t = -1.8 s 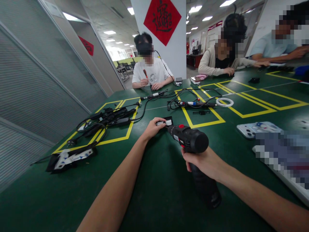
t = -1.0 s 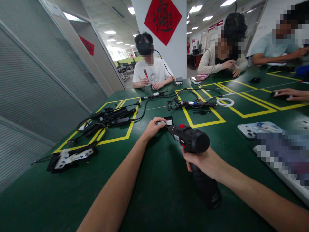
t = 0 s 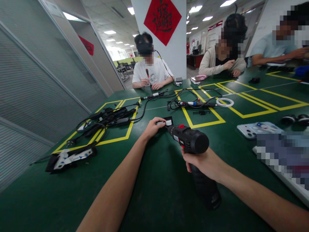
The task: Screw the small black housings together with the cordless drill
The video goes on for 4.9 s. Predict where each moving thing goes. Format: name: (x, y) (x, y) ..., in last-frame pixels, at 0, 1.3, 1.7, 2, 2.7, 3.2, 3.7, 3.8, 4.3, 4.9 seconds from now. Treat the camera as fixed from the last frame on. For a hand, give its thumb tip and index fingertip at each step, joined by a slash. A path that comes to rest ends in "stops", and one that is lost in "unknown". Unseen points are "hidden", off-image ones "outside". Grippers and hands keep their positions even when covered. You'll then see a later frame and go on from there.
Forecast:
black and red cordless drill: (197, 157) (197, 157) (197, 157) (197, 157) (197, 157) (197, 156) (197, 157) (197, 156) (197, 157) (193, 168)
right hand: (183, 158)/(182, 158) (182, 158)/(182, 157) (182, 158)/(182, 157) (182, 158)/(182, 157) (182, 158)/(182, 158) (182, 158)/(182, 157) (182, 157)/(182, 157) (182, 157)/(181, 158) (182, 158)/(181, 157) (180, 164)/(178, 143)

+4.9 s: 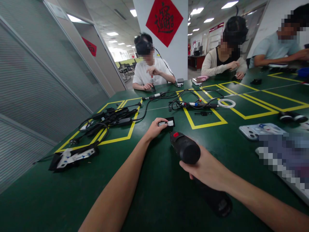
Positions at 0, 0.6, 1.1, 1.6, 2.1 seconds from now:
black and red cordless drill: (196, 169) (182, 168) (182, 177) stops
left hand: (167, 125)/(168, 122) (169, 130)/(170, 121) (171, 128)/(170, 120) (173, 132)/(171, 118) (171, 129)/(173, 122)
right hand: (183, 165)/(180, 144) (185, 179)/(179, 146) (175, 132)/(179, 120) (178, 120)/(172, 117) (176, 126)/(173, 123)

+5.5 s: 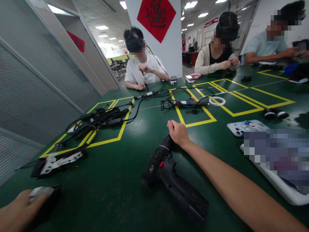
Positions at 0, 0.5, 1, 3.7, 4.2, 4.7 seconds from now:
right hand: (169, 122)/(167, 127) (162, 128)/(157, 125) (154, 133)/(147, 132) (175, 126)/(169, 122) stops

